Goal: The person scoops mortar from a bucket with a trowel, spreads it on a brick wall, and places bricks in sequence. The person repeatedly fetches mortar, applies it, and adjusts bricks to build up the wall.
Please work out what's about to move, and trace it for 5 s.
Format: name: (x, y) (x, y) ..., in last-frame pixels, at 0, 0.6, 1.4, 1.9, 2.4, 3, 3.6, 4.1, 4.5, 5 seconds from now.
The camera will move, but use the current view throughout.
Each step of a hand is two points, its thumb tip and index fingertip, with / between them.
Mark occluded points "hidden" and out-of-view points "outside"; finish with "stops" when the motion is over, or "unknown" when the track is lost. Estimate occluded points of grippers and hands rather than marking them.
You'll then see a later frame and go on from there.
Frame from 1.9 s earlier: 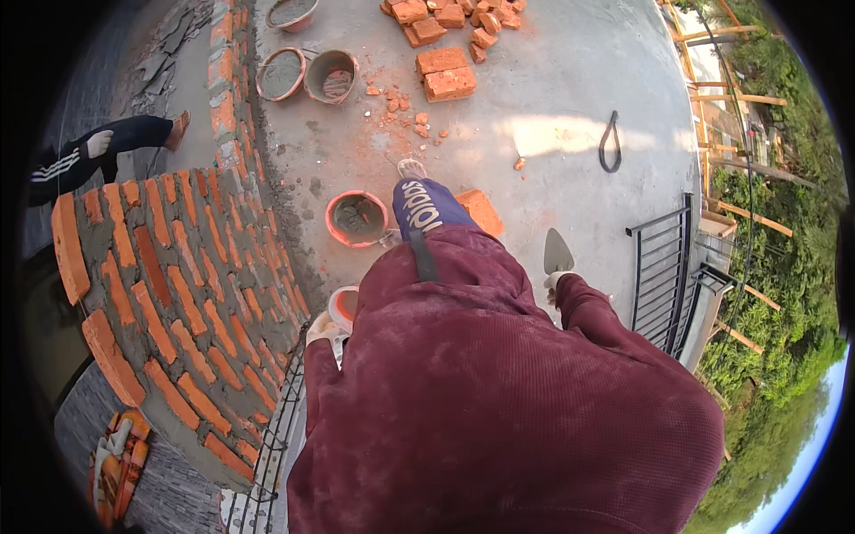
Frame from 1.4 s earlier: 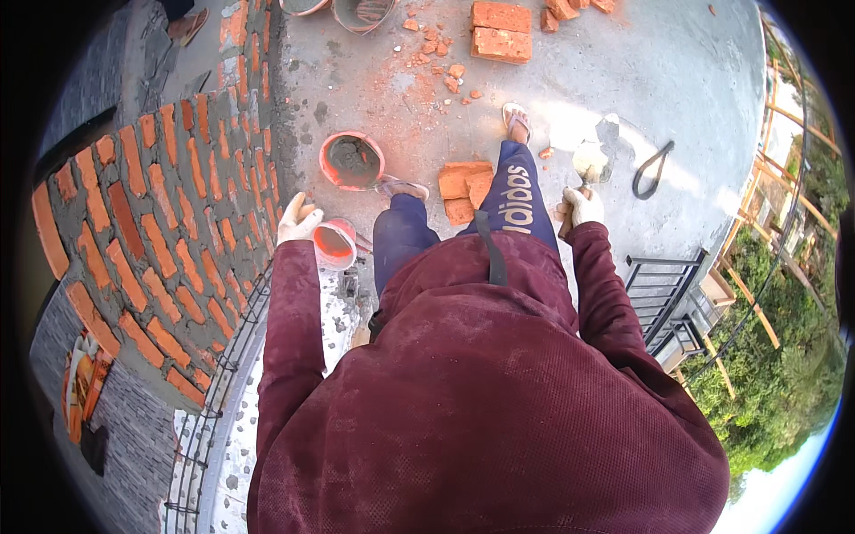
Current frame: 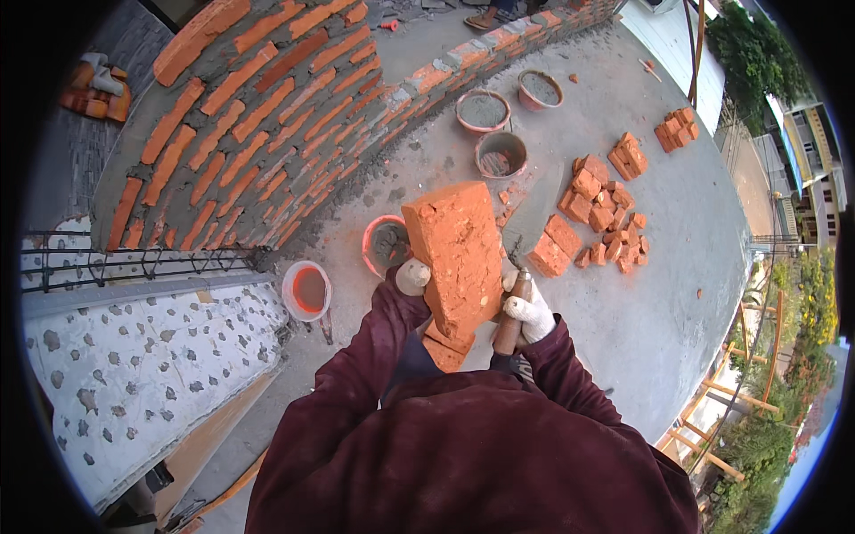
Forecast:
steel trowel with wooden handle: (528, 230) (419, 121) (428, 109) (422, 145) (392, 136) (192, 6) (118, 84) (116, 75) (96, 90) (96, 107)
whole orange brick: (457, 256) (301, 184) (90, 143) (134, 120) (143, 123) (152, 123) (161, 113) (158, 118) (163, 114) (165, 111)
left hand: (425, 272)/(471, 229) (332, 206)/(295, 171) (84, 166)/(78, 101) (125, 144)/(131, 82) (134, 148)/(138, 83) (124, 133)/(124, 109) (132, 126)/(131, 104) (123, 134)/(123, 112) (115, 152)/(115, 137) (118, 150)/(116, 140)
right hand: (511, 304)/(501, 280) (340, 268)/(367, 220) (418, 169)/(423, 164) (401, 199)/(412, 198) (382, 186)/(391, 184) (203, 75)/(220, 58) (137, 83)/(142, 71) (122, 87)/(133, 78) (100, 87)/(106, 78) (109, 115)/(111, 106)

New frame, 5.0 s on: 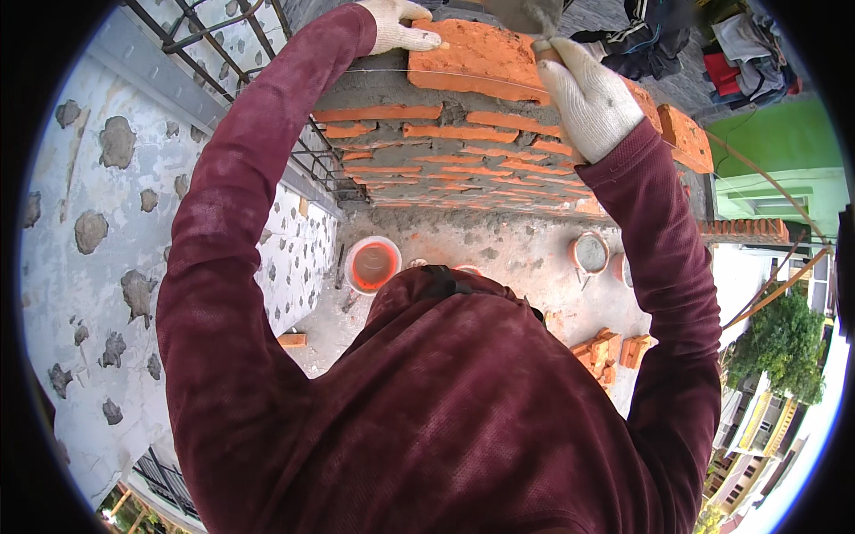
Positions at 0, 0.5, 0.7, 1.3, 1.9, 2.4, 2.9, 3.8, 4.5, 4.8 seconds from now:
steel trowel with wooden handle: (529, 16) (530, 20) (538, 35) (528, 42) (513, 30) (589, 79) (530, 124) (600, 403) (467, 475) (491, 487)
whole orange brick: (477, 60) (474, 60) (484, 63) (480, 65) (477, 65) (479, 64) (502, 64) (473, 56) stops
left hand: (434, 47)/(419, 17) (424, 46)/(406, 17) (437, 45)/(420, 17) (432, 46)/(417, 14) (427, 52)/(435, 27) (424, 36)/(431, 12) (467, 73)/(479, 56) (354, 362)/(357, 346) (427, 275)/(432, 261) (488, 334)/(488, 318)
right hand: (540, 66)/(534, 46) (557, 57)/(547, 44) (574, 81)/(554, 59) (565, 89)/(557, 72) (562, 80)/(546, 53) (602, 179)/(600, 159) (566, 170)/(568, 162) (570, 406)/(570, 409) (453, 460)/(450, 459) (486, 471)/(483, 470)

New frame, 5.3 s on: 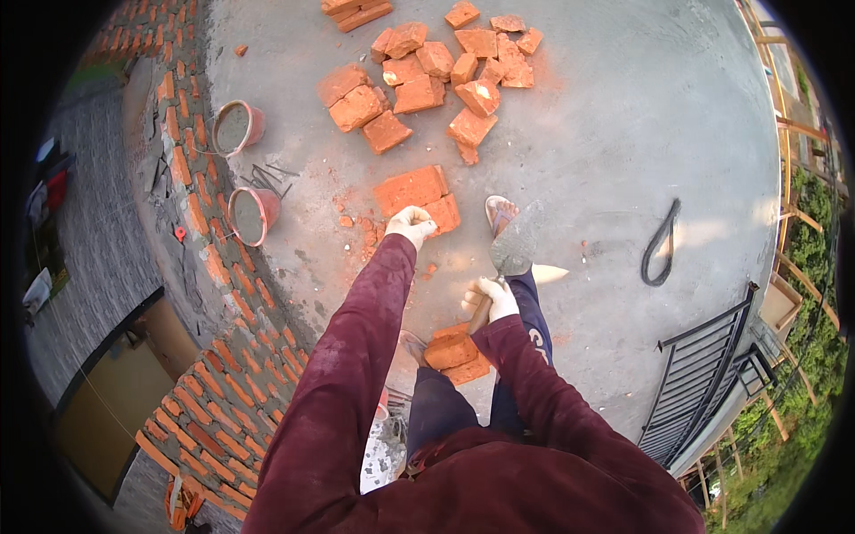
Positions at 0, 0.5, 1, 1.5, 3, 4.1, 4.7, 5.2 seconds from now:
steel trowel with wooden handle: (514, 248) (510, 241) (550, 161) (143, 370) hidden (229, 118) hidden hidden
broken orange brick piece with pale patch: (478, 96) (478, 96) (411, 201) (306, 325) (281, 278) (291, 141) (301, 166) (269, 193)
left hand: (433, 222)/(428, 219) (490, 99)/(454, 107) (380, 206)/(392, 190) (277, 422)/(271, 377) (298, 385)/(261, 346) (305, 238)/(262, 212) (301, 248)/(243, 213) (271, 271)/(212, 240)
right hand: (483, 280)/(485, 279) (485, 281)/(486, 285) (548, 240)/(550, 232) (294, 451)/(301, 401) outside (440, 224)/(422, 150) (266, 243)/(243, 96) unknown

